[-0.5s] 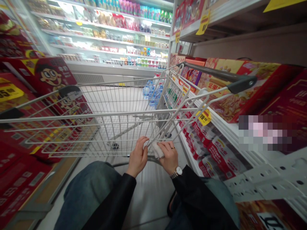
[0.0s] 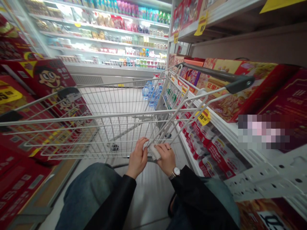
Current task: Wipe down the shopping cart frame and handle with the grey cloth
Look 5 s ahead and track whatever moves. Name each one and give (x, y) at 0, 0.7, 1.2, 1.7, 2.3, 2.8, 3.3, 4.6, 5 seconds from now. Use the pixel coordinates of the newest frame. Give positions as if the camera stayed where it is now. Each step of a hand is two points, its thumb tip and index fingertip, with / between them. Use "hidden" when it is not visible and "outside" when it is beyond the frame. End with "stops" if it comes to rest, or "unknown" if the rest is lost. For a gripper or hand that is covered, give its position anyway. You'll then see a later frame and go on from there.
grey cloth: (155, 152) (157, 149) (157, 148) (157, 149) (155, 151) (153, 152) (154, 151) (150, 155) (151, 155)
right hand: (160, 155)/(154, 147) (161, 152)/(156, 143) (162, 151)/(157, 143) (161, 152)/(156, 143) (159, 153)/(154, 145) (158, 154)/(152, 147) (158, 153)/(152, 146) (152, 159)/(144, 154) (155, 157)/(148, 149)

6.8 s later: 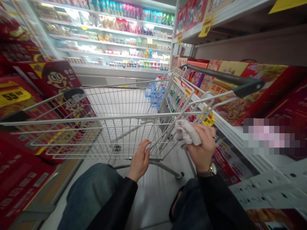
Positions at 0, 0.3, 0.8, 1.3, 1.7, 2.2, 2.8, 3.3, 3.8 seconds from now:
grey cloth: (187, 132) (168, 143) (164, 146) (167, 145) (179, 136) (182, 133) (168, 141) stops
right hand: (186, 136)/(185, 127) (173, 145)/(166, 137) (169, 148)/(161, 142) (171, 147)/(165, 140) (182, 139)/(178, 131) (185, 136)/(178, 128) (175, 143)/(168, 140) stops

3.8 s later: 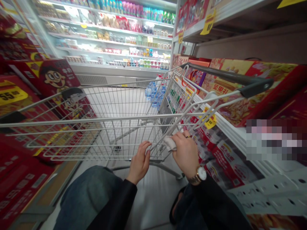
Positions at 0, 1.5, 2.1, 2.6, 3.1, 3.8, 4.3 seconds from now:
grey cloth: (170, 143) (171, 142) (170, 142) (169, 144) (177, 136) (184, 133) (190, 130)
right hand: (179, 146)/(170, 141) (179, 145)/(172, 141) (178, 145)/(171, 142) (177, 146)/(170, 143) (183, 139)/(175, 130) (189, 135)/(183, 126) (193, 133)/(190, 123)

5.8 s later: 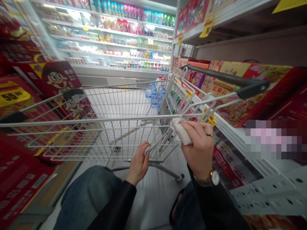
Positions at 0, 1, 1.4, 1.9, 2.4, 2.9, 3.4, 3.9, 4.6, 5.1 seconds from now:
grey cloth: (180, 131) (173, 133) (185, 128) (183, 129) (185, 128) (194, 125) (189, 129) (186, 129) (180, 134) (183, 133)
right hand: (184, 134)/(179, 126) (178, 136)/(172, 126) (187, 129)/(185, 120) (184, 132)/(180, 122) (186, 130)/(185, 121) (193, 127)/(195, 118) (191, 130)/(188, 121) (191, 132)/(187, 122) (183, 135)/(179, 129) (187, 134)/(182, 126)

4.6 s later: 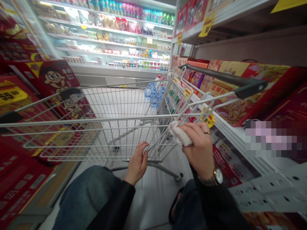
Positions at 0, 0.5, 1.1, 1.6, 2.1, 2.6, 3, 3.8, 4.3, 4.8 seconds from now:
grey cloth: (179, 134) (183, 132) (199, 128) (201, 128) (200, 130) (195, 134) (199, 131) (193, 135) (190, 136) (188, 136)
right hand: (183, 134)/(178, 128) (186, 133)/(181, 125) (200, 130)/(200, 120) (204, 132)/(202, 121) (204, 133)/(200, 122) (202, 137)/(193, 128) (202, 134)/(198, 124) (196, 137)/(190, 128) (195, 139)/(187, 128) (193, 140)/(186, 129)

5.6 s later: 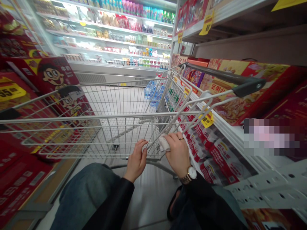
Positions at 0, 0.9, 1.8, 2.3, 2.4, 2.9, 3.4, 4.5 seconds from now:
grey cloth: (164, 143) (174, 135) (148, 144) (163, 133) (167, 132) (164, 133) (160, 136) (167, 128)
wire shopping cart: (131, 119) (131, 119) (132, 119) (133, 118) (135, 118) (137, 118) (141, 118) (148, 119)
left hand: (145, 150)/(147, 142) (146, 150)/(147, 142) (148, 151)/(146, 140) (153, 143)/(164, 133) (156, 142)/(168, 132) (154, 143)/(166, 133) (152, 147)/(159, 135) (159, 140)/(173, 130)
right hand: (170, 145)/(162, 138) (179, 139)/(174, 130) (170, 135)/(165, 133) (163, 145)/(161, 143) (163, 145)/(161, 142) (166, 145)/(162, 143) (160, 144)/(166, 142) (173, 140)/(176, 142)

